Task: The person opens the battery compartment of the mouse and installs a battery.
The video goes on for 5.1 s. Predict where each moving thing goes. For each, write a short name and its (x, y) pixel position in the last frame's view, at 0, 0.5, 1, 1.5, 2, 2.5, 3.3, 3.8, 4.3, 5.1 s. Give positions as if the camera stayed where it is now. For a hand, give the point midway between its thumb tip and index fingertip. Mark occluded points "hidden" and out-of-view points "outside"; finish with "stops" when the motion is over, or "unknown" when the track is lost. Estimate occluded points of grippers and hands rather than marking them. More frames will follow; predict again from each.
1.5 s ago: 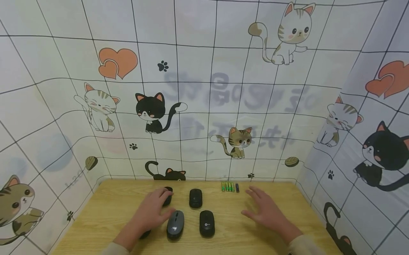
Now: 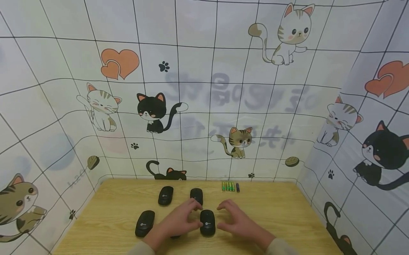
black mouse with white logo: (208, 222) (208, 222) (208, 222) (208, 222) (209, 218) (211, 213) (212, 212) (212, 210) stops
left hand: (205, 217) (209, 221) (209, 225) (211, 225) (212, 218) (214, 213) (214, 210) stops
right hand: (220, 217) (212, 221) (209, 223) (209, 224) (212, 218) (213, 213) (214, 211) (215, 210) stops

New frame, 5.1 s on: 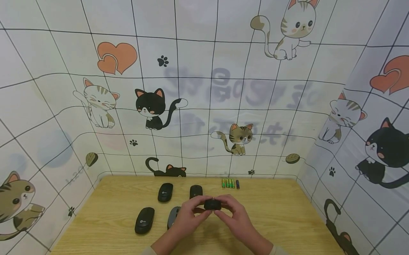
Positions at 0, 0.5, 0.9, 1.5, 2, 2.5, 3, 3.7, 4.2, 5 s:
black mouse with white logo: (213, 205) (213, 209) (212, 210) (211, 214) (211, 217) (212, 218) stops
black battery cover: hidden (213, 203) (213, 202) (212, 204) (212, 206) (213, 207) (213, 205) (215, 201) (219, 195) (231, 193)
right hand: (217, 205) (216, 204) (216, 204) (214, 206) (214, 209) (214, 210) (215, 209) (218, 203) (222, 198) (234, 194)

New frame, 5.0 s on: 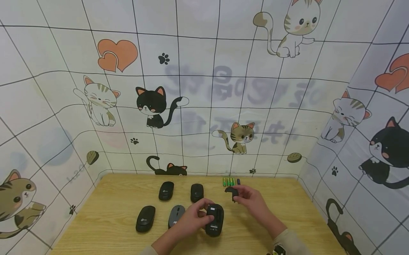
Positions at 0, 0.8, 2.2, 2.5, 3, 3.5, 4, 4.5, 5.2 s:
right hand: (235, 193) (242, 193) (243, 195) (243, 195) (244, 194) (243, 188) (241, 180) (239, 182) (243, 182)

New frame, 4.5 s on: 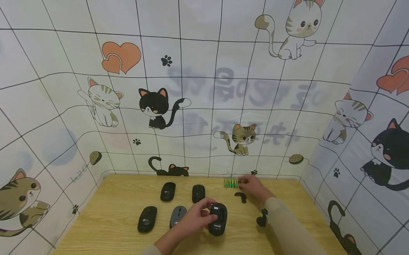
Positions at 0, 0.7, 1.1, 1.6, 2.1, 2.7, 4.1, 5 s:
purple battery: (240, 183) (244, 181) (243, 179) (233, 185) (227, 192) (222, 203) (221, 209) (221, 210)
right hand: (241, 183) (244, 183) (243, 179) (234, 181) (229, 188) (223, 199) (221, 205) (222, 204)

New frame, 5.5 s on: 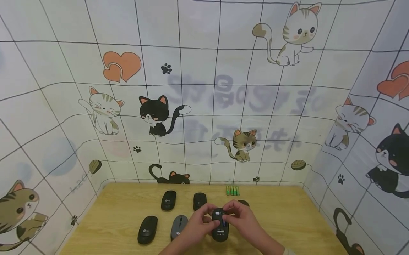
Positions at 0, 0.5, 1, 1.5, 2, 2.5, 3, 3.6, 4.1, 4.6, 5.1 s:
black mouse with white logo: (220, 225) (221, 223) (223, 219) (229, 214) (233, 209) (235, 206) (233, 206) (232, 206) (233, 206) (233, 206) (234, 203)
purple battery: (224, 220) (226, 216) (227, 212) (232, 208) (236, 204) (237, 202) (236, 202) (236, 202) (236, 202) (236, 202) hidden
left hand: (222, 215) (222, 214) (223, 209) (228, 211) (233, 209) (236, 207) (234, 208) (234, 208) (233, 207) (230, 204) (218, 203)
right hand: (225, 213) (223, 216) (225, 218) (230, 214) (234, 209) (236, 207) (235, 208) (234, 208) (235, 207) (234, 206) (225, 205)

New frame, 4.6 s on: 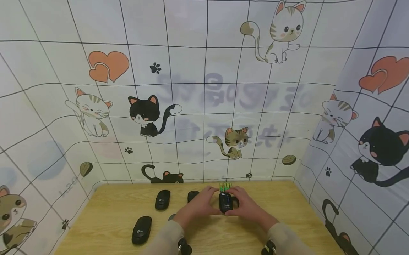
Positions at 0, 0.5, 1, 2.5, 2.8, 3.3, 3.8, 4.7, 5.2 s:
small black mouse: (193, 196) (193, 196) (193, 196) (193, 202) (193, 201) (196, 201) (200, 204) (203, 209) (205, 205)
left hand: (223, 201) (212, 201) (200, 198) (196, 204) (196, 201) (199, 200) (203, 204) (207, 208) (207, 205)
right hand: (227, 203) (218, 202) (207, 198) (196, 205) (196, 203) (199, 200) (203, 203) (208, 210) (211, 205)

